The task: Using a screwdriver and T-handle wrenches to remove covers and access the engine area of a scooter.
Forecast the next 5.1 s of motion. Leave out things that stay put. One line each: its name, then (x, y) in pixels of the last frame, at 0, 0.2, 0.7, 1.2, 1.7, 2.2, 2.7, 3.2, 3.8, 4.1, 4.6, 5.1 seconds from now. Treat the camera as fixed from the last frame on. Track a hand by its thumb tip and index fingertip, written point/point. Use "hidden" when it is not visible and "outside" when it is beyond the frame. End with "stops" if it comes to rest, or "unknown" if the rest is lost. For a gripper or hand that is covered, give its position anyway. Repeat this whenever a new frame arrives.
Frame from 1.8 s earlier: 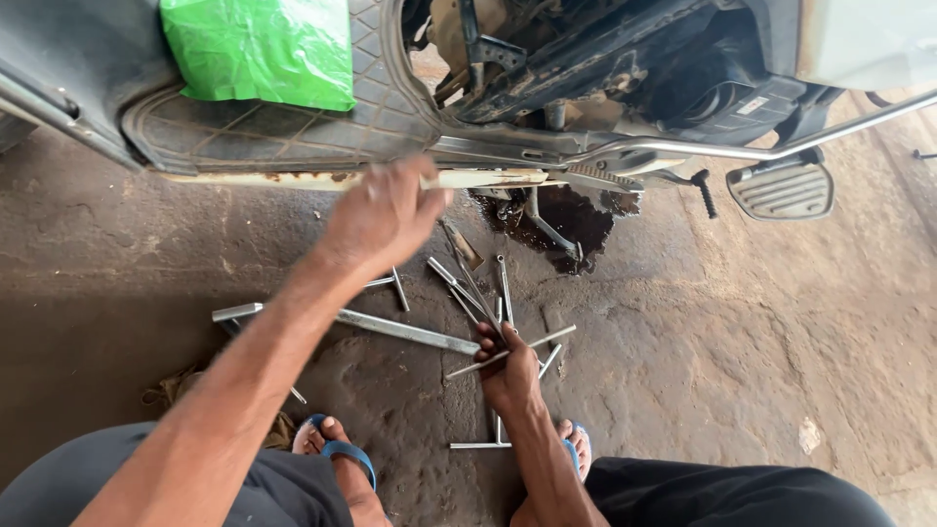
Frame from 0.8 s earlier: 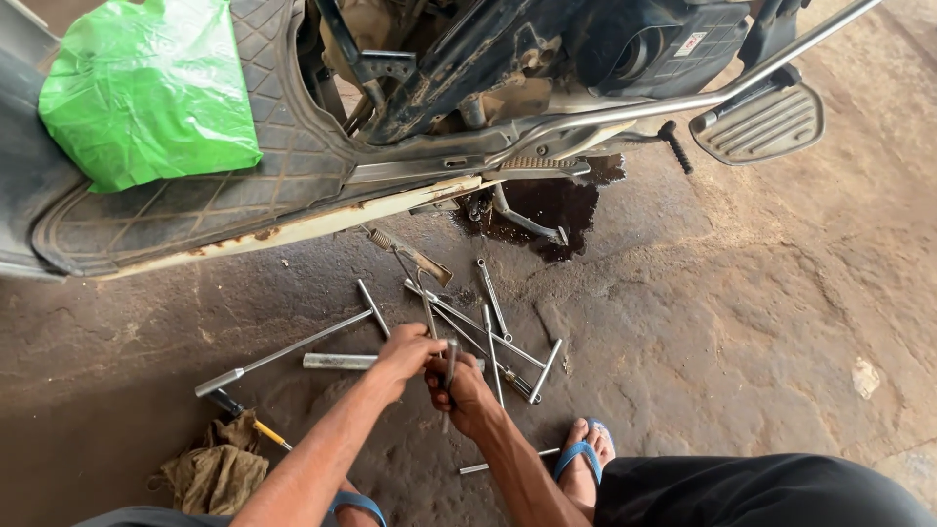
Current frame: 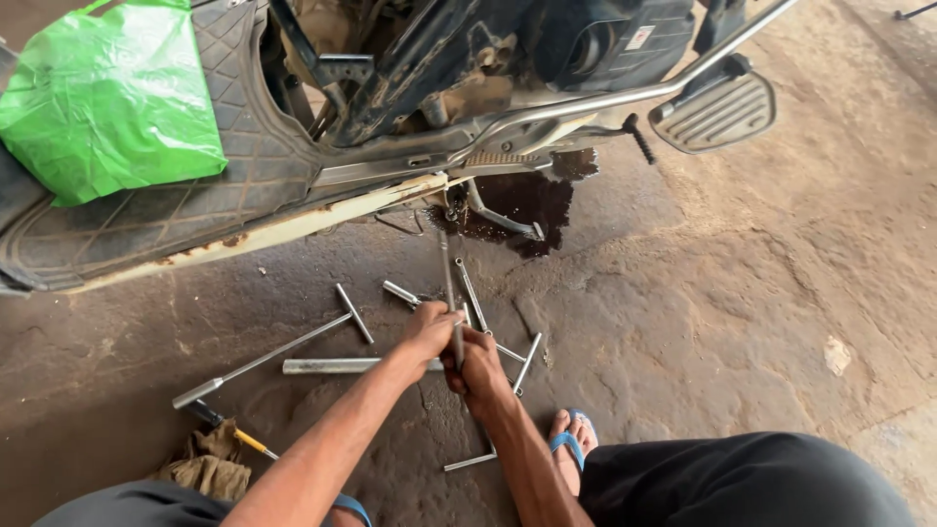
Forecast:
small steel T-handle wrench: (451, 297) (441, 289) (441, 286) (445, 285) (467, 351) stops
left hand: (463, 313)/(461, 329) (445, 301)/(446, 301) (448, 302)/(448, 312) (440, 293)/(441, 288) (384, 234)/(382, 221) (427, 225)/(421, 214) (434, 234)/(425, 219) (425, 232)/(416, 215) (391, 241)/(393, 233) (390, 244)/(389, 230) (388, 249)/(386, 235) (392, 254)/(390, 241)
right hand: (453, 339)/(442, 336) (443, 331)/(432, 331) (441, 328)/(431, 331) (441, 320)/(436, 326) (464, 371)/(457, 373) (487, 326)/(490, 317) (469, 221)/(458, 215) (460, 216)/(441, 215) (459, 204)/(422, 206) (462, 206)/(432, 212) (462, 210)/(443, 213) (456, 210)/(444, 212)

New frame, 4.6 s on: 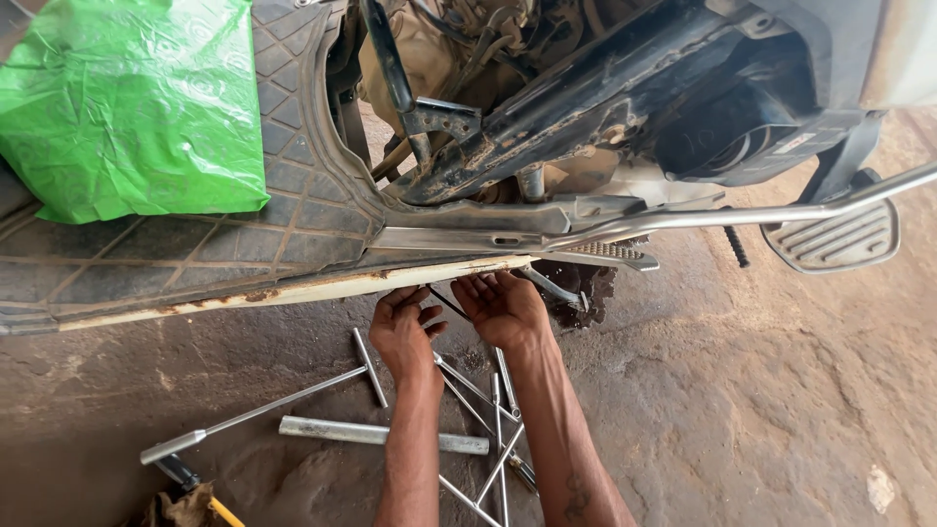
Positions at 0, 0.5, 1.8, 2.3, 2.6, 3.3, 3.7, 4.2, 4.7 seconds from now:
left hand: (414, 307)/(413, 291) (417, 313)/(416, 297) (440, 287)/(446, 275) (460, 345)/(464, 309) (422, 425)/(411, 379) (455, 466)/(455, 433) (433, 501)/(445, 434) (416, 522)/(428, 449) (351, 355)/(343, 349)
right hand: (503, 268)/(481, 269) (493, 263)/(480, 265) (479, 267)/(475, 262) (470, 272)/(457, 254) (455, 277)/(451, 259) (410, 268)/(444, 203) (402, 262)/(417, 181) (404, 266)/(417, 191) (454, 322)/(461, 305)

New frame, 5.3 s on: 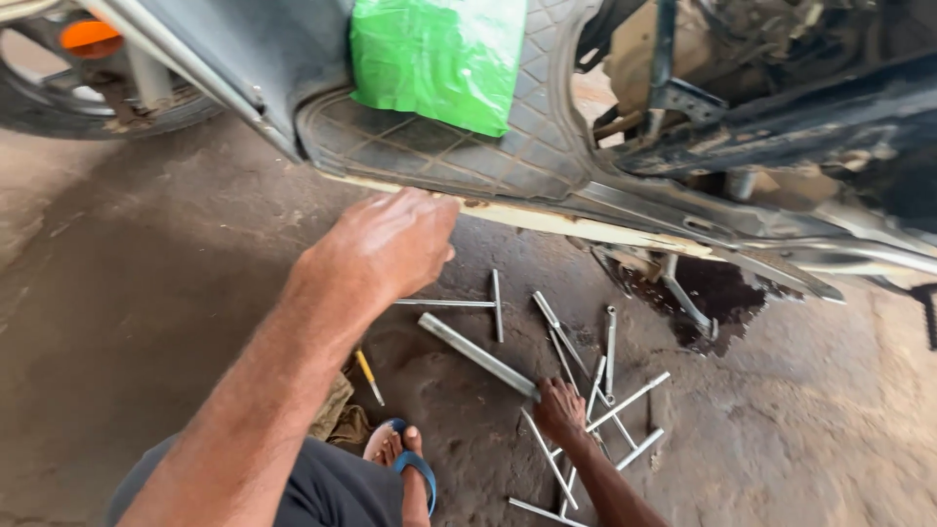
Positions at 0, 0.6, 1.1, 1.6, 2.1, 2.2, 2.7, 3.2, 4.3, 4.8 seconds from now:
long steel pipe: (485, 360) (503, 358) (610, 405) (589, 414) (570, 448) (562, 456) (527, 432) (502, 412) stops
left hand: (449, 254)/(436, 231) (464, 252)/(455, 231) (475, 260)/(463, 235) (474, 262)/(461, 238) (478, 261)/(466, 238) (479, 263)/(468, 237) (479, 277)/(479, 245) (485, 285)/(481, 257) (493, 297)/(491, 278) (486, 298)/(489, 302)
right hand: (545, 401)/(536, 378) (501, 425)/(515, 445) (592, 428)/(567, 451) (579, 413)/(555, 441) (557, 450)/(537, 480) (542, 449)/(528, 479) (506, 440)/(522, 454) (510, 465)/(520, 458) (585, 480)/(597, 469) (580, 481)/(585, 455)

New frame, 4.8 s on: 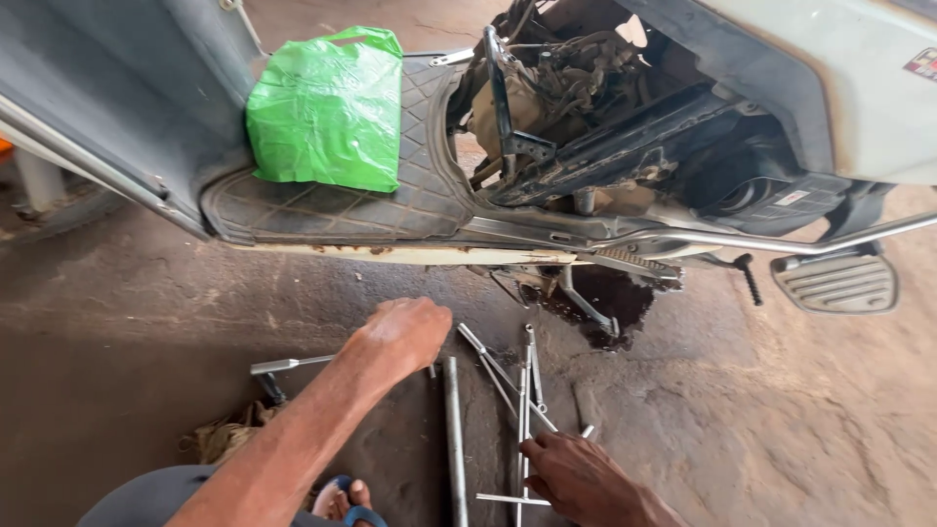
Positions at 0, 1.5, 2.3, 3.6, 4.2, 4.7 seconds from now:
left hand: (422, 338)/(426, 342) (422, 346)/(425, 342) (424, 351)/(429, 341) (434, 356)/(434, 340) (435, 355)/(435, 339) (473, 320)/(479, 311)
right hand: (530, 484)/(531, 460) (517, 496)/(521, 472) (516, 494)/(521, 469) (519, 484)/(529, 471) (517, 483)/(528, 473) (598, 327)/(609, 283)

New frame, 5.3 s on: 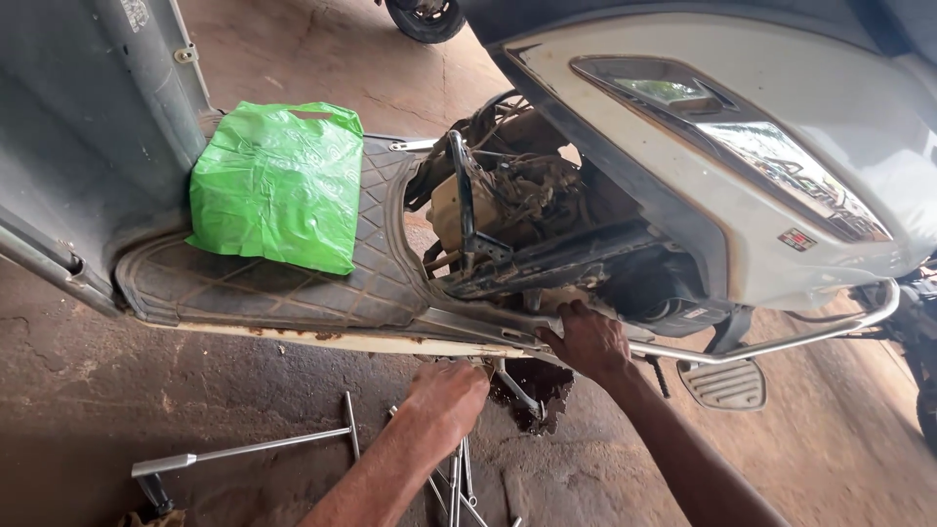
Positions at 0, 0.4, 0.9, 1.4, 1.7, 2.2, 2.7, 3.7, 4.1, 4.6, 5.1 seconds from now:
grey rubber floor mat: (300, 281) (300, 281) (300, 281) (300, 281) (300, 281) (300, 281) (300, 281) (358, 220) (363, 217) (367, 210) (383, 233)
left hand: (463, 405)/(459, 397) (451, 392)/(460, 372) (422, 379)/(429, 349) (396, 339)/(403, 298) (397, 327)/(404, 294) (416, 325)/(394, 301) (420, 326)/(400, 291) (345, 202)/(335, 215) (338, 186)/(327, 198) (331, 179)/(323, 188) (355, 213)/(357, 220)
right hand: (537, 331)/(562, 317) (543, 330)/(565, 312) (546, 329)/(567, 326) (543, 328)/(570, 338) (542, 328)/(567, 332) stops

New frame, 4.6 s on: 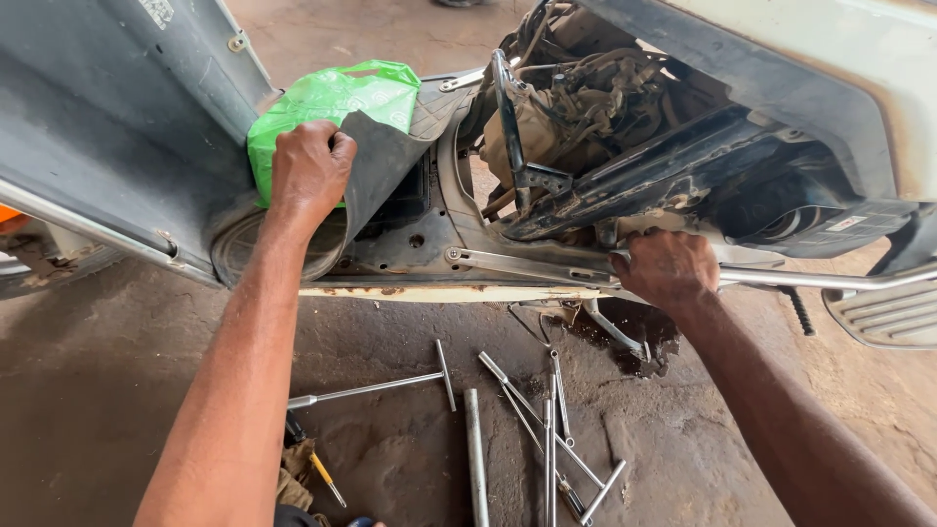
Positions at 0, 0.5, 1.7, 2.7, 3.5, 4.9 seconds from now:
green plastic bag: (331, 108) (331, 108) (329, 134) outside stops
grey rubber floor mat: (373, 161) (395, 182) (343, 216) (343, 216) (339, 204) outside
left hand: (342, 137)/(340, 149) (378, 168)/(385, 176) (300, 159)/(300, 151) outside/(165, 526) (301, 242)/(303, 256) outside

